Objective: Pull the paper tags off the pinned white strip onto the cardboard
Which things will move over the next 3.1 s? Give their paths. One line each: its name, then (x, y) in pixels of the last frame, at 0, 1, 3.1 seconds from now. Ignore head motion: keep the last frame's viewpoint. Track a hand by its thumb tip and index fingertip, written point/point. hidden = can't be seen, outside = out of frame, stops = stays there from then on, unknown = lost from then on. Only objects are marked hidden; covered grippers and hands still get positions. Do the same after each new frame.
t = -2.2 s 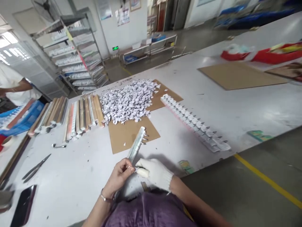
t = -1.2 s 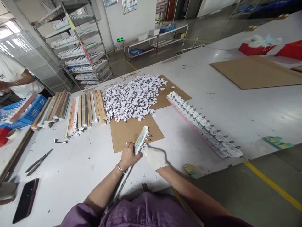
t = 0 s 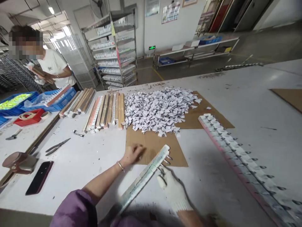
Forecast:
long white strip with metal pins: (142, 180) (144, 174) (139, 179)
left hand: (140, 147)/(141, 147) (135, 144)/(137, 142) (139, 142)/(140, 143)
right hand: (163, 177)/(162, 170) (160, 172)/(157, 164) (162, 180)/(159, 170)

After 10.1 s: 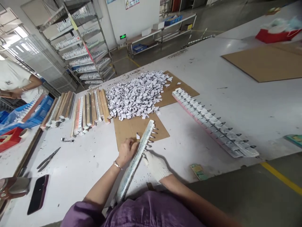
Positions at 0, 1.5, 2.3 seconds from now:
left hand: (137, 144)/(135, 144) (139, 164)/(136, 153) (138, 165)/(137, 155)

